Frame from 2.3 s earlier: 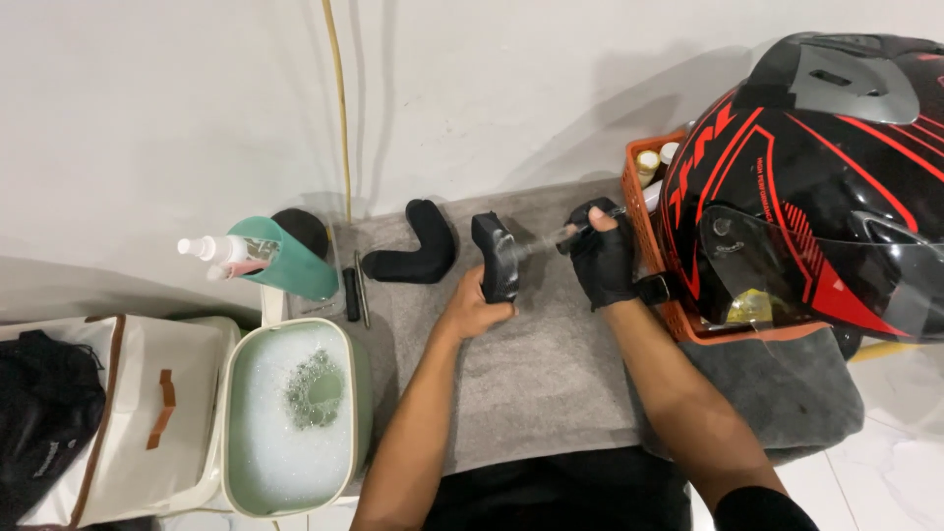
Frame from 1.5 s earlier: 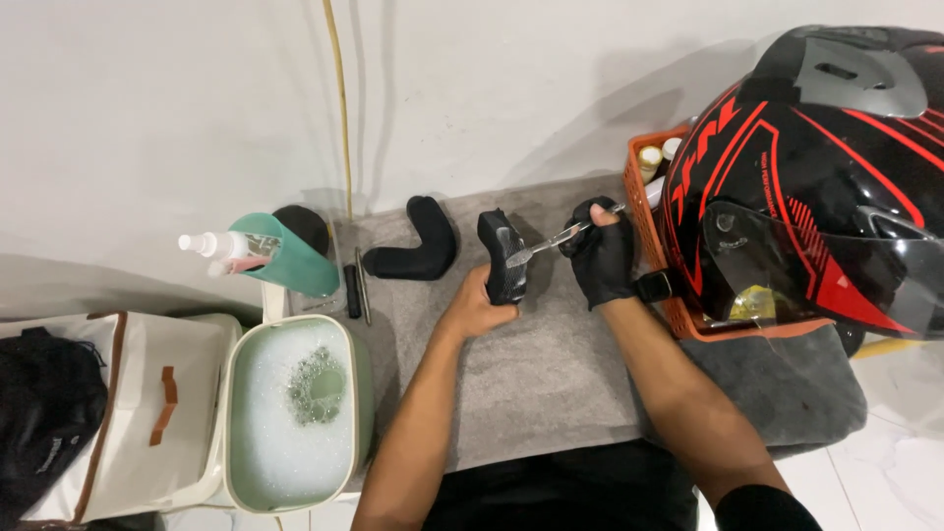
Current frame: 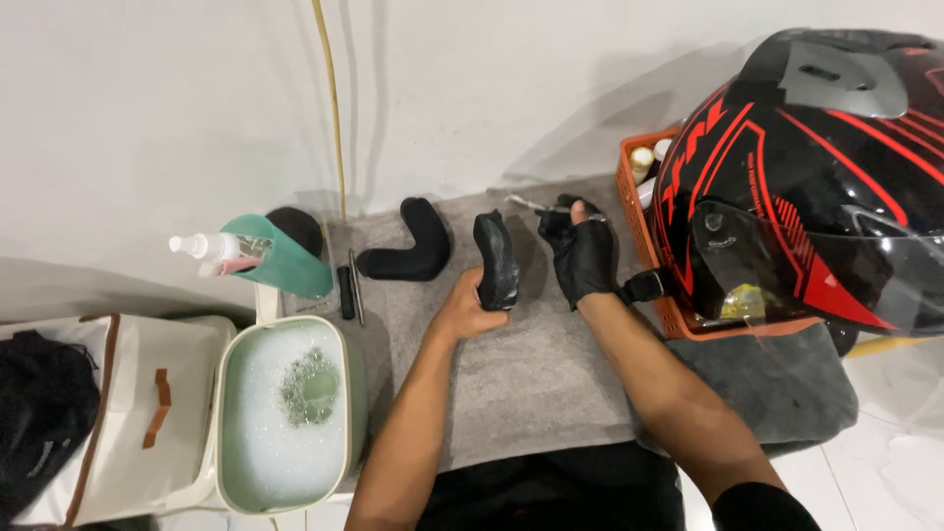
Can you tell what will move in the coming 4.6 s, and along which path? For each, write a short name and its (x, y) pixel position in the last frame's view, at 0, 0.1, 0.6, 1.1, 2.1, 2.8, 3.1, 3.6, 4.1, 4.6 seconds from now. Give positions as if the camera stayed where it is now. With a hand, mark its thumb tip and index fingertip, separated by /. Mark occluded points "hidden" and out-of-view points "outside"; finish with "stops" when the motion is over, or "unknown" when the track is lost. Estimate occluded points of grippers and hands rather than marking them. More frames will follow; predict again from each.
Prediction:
clear plastic toothbrush: (558, 209) (557, 211) (551, 231) (550, 234) (548, 229) (536, 243) (544, 219) (545, 237) (546, 223) (548, 231)
right hand: (580, 200)/(565, 201) (580, 199)/(566, 201) (578, 208)/(568, 216) (580, 208)/(567, 220) (574, 206)/(561, 214) (562, 212)/(549, 225) (574, 204)/(561, 211) (573, 207)/(565, 221) (576, 204)/(563, 212) (581, 205)/(569, 216)

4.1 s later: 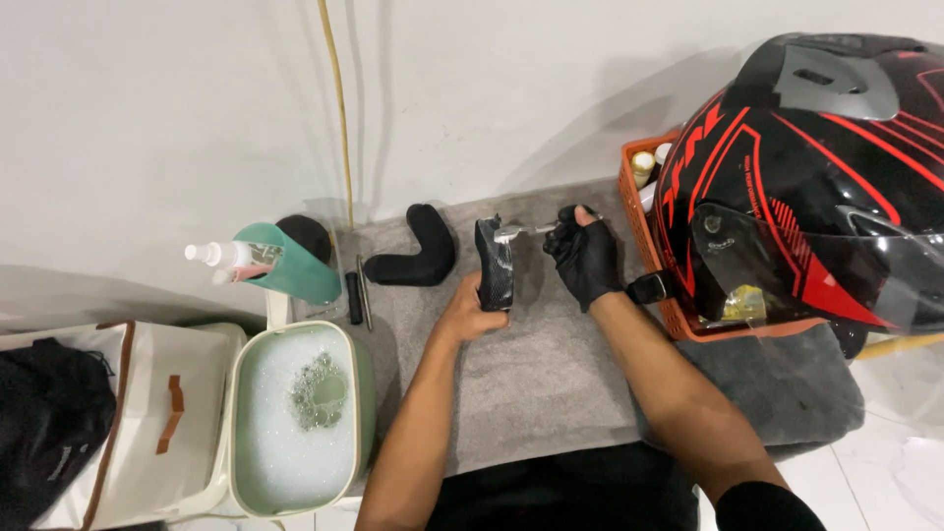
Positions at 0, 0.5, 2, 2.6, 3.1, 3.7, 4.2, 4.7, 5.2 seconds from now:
clear plastic toothbrush: (549, 227) (551, 235) (544, 220) (542, 239) (541, 223) (565, 235) (561, 237) (556, 226) (578, 234)
left hand: (510, 320)/(499, 310) (506, 319)/(497, 311) (509, 320)/(499, 311) (508, 316)/(500, 309) (509, 319)/(501, 310) (513, 298)/(510, 284) (520, 306)/(520, 293) (524, 303)/(523, 293) (526, 298)/(520, 274)
right hand: (578, 208)/(566, 216) (583, 210)/(571, 220) (575, 206)/(565, 210) (570, 213)/(557, 223) (575, 207)/(563, 213) (591, 209)/(578, 221) (590, 208)/(585, 218) (591, 202)/(583, 214) (617, 205)/(609, 215)

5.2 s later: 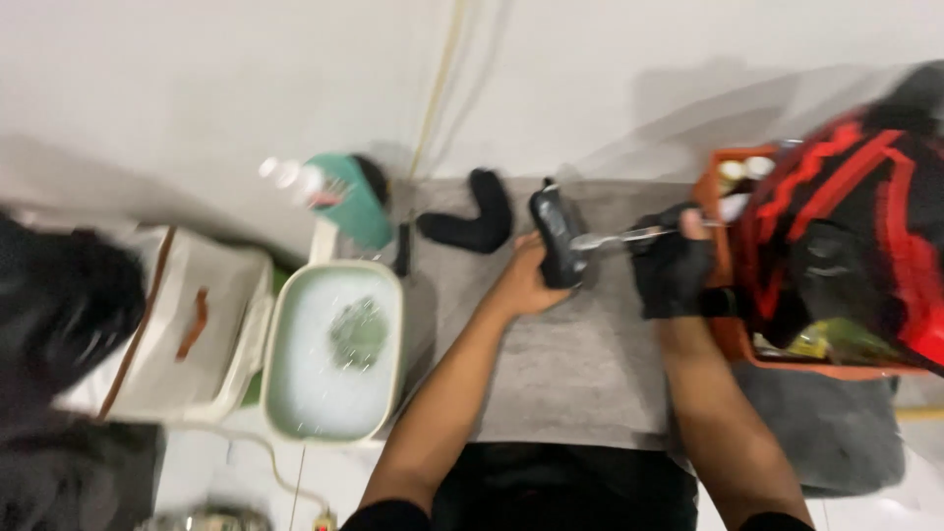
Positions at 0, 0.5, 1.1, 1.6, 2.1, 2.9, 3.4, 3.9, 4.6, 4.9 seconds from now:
black helmet cheek pad: (558, 237) (561, 220) (562, 215) (559, 218) (535, 227) (535, 234) (537, 237) (535, 234) (527, 229) (522, 228)
clear plastic toothbrush: (642, 233) (382, 344) (377, 337) (443, 314) (642, 218) (610, 241) (632, 220) (609, 234) (599, 237) (598, 243)
left hand: (571, 287)/(572, 261) (579, 274)/(575, 245) (580, 266)/(578, 240) (581, 265)/(576, 230) (536, 245)/(558, 236) (534, 252)/(552, 249) (538, 262)/(553, 245) (533, 249)/(549, 247) (505, 212)/(545, 241) (500, 213)/(538, 234)
right hand: (692, 212)/(680, 220) (362, 347)/(374, 338) (363, 330)/(368, 329) (443, 297)/(442, 297) (695, 199)/(666, 206) (646, 217)/(628, 225) (656, 212)/(640, 212) (646, 217)/(630, 224) (640, 221)/(620, 225) (631, 225)/(613, 231)

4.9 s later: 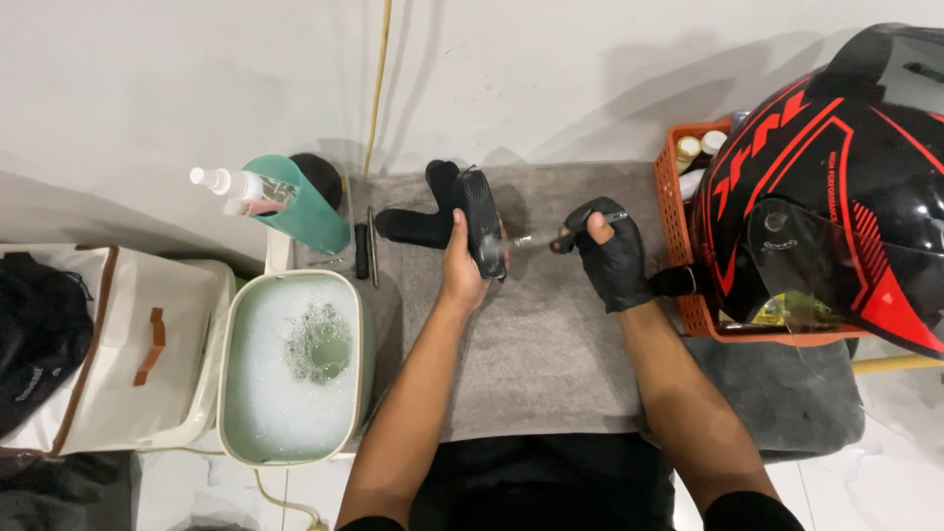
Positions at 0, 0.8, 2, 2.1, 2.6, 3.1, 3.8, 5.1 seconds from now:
black helmet cheek pad: (481, 223) (490, 172) (519, 156) (515, 158) (517, 160) (512, 161) (508, 170) (521, 167)
clear plastic toothbrush: (561, 232) (589, 207) (616, 198) (647, 164) (632, 179) (595, 217) stops
left hand: (457, 209)/(498, 228) (466, 152)/(504, 187) (476, 157)/(522, 158) (487, 161)/(540, 166) (490, 141)/(540, 161) (482, 151)/(533, 163) (481, 157)/(528, 160) (488, 154)/(537, 164)
right hand: (591, 211)/(575, 218) (643, 174)/(612, 196) (705, 160)/(679, 174) (702, 153)/(678, 166) (709, 147)/(687, 159) (705, 175)/(686, 184) (702, 166)/(685, 172) (696, 166)/(686, 166)

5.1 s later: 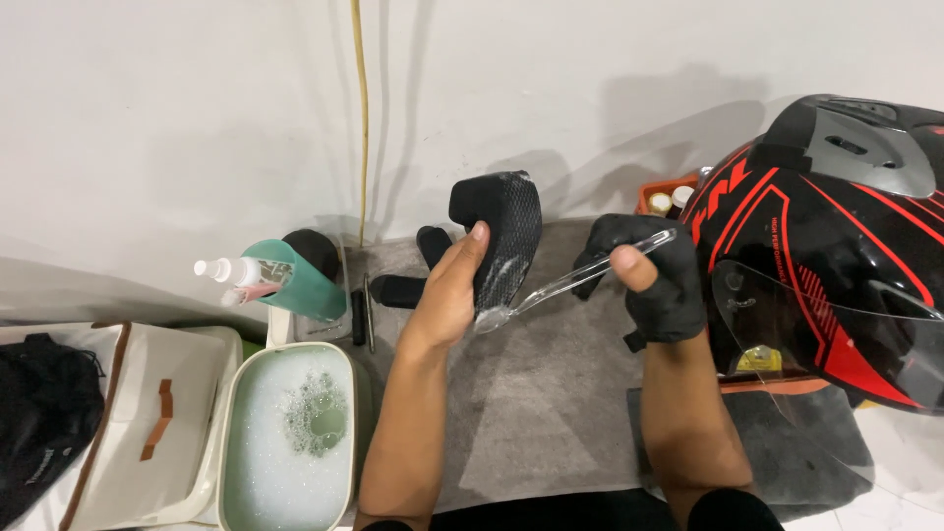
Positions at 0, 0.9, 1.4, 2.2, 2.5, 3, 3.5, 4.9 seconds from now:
black helmet cheek pad: (504, 236) (494, 227) (484, 221) (475, 222) (477, 223) (473, 226) (466, 233) (528, 193)
clear plastic toothbrush: (580, 276) (589, 264) (578, 260) (589, 250) (572, 276) (596, 249) (586, 237) (457, 385)
left hand: (473, 227)/(520, 232) (466, 225)/(511, 233) (451, 228)/(500, 234) (438, 226)/(490, 224) (446, 214)/(490, 246) (443, 217)/(494, 253) (441, 216)/(495, 253) (499, 206)/(515, 194)
right hand: (669, 227)/(660, 226) (665, 227)/(657, 224) (648, 219)/(642, 215) (639, 226)/(634, 220) (645, 229)/(643, 221) (604, 238)/(608, 240) (627, 218)/(620, 221) (476, 422)/(469, 381)

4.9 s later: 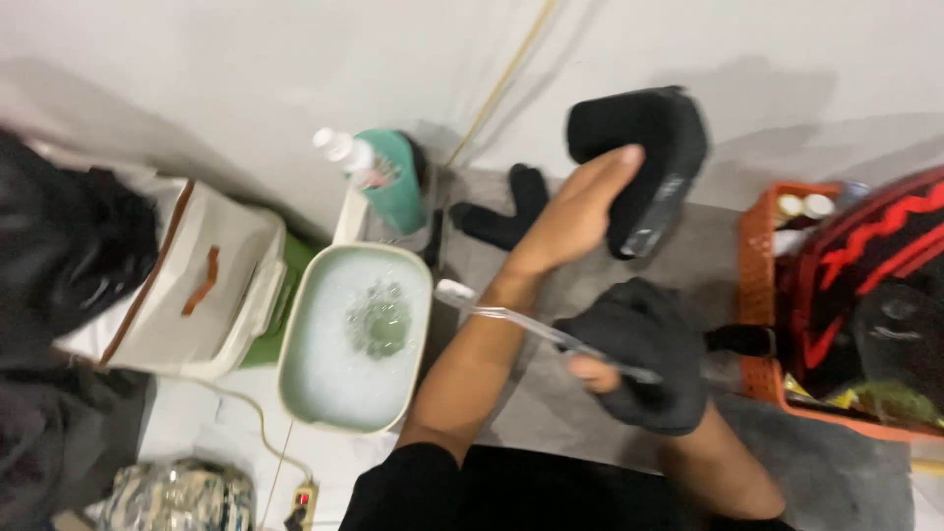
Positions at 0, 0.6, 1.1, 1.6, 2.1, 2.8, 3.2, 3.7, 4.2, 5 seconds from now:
black helmet cheek pad: (656, 155) (683, 144) (625, 145) (662, 129) (677, 152) (598, 178) (617, 187) (626, 198) stops
clear plastic toothbrush: (549, 332) (385, 320) (385, 316) (424, 347) (502, 294) (799, 239) (741, 266) (715, 293) (759, 302) (669, 289)
left hand: (623, 160)/(637, 152) (662, 191)/(674, 206) (620, 194)/(642, 225) (657, 196)/(694, 157) (694, 211)/(696, 131) (601, 146)/(627, 184) (630, 162)/(629, 156) (640, 168)/(644, 166) (659, 162)/(650, 162) (646, 153)/(655, 152)
right hand: (560, 373)/(563, 331) (364, 328)/(422, 326) (371, 325)/(422, 325) (414, 358)/(452, 343) (520, 320)/(522, 290) (889, 233)/(841, 257) (861, 247)/(812, 261) (813, 283)/(760, 286) (778, 293)/(712, 286) (664, 305)/(674, 277)

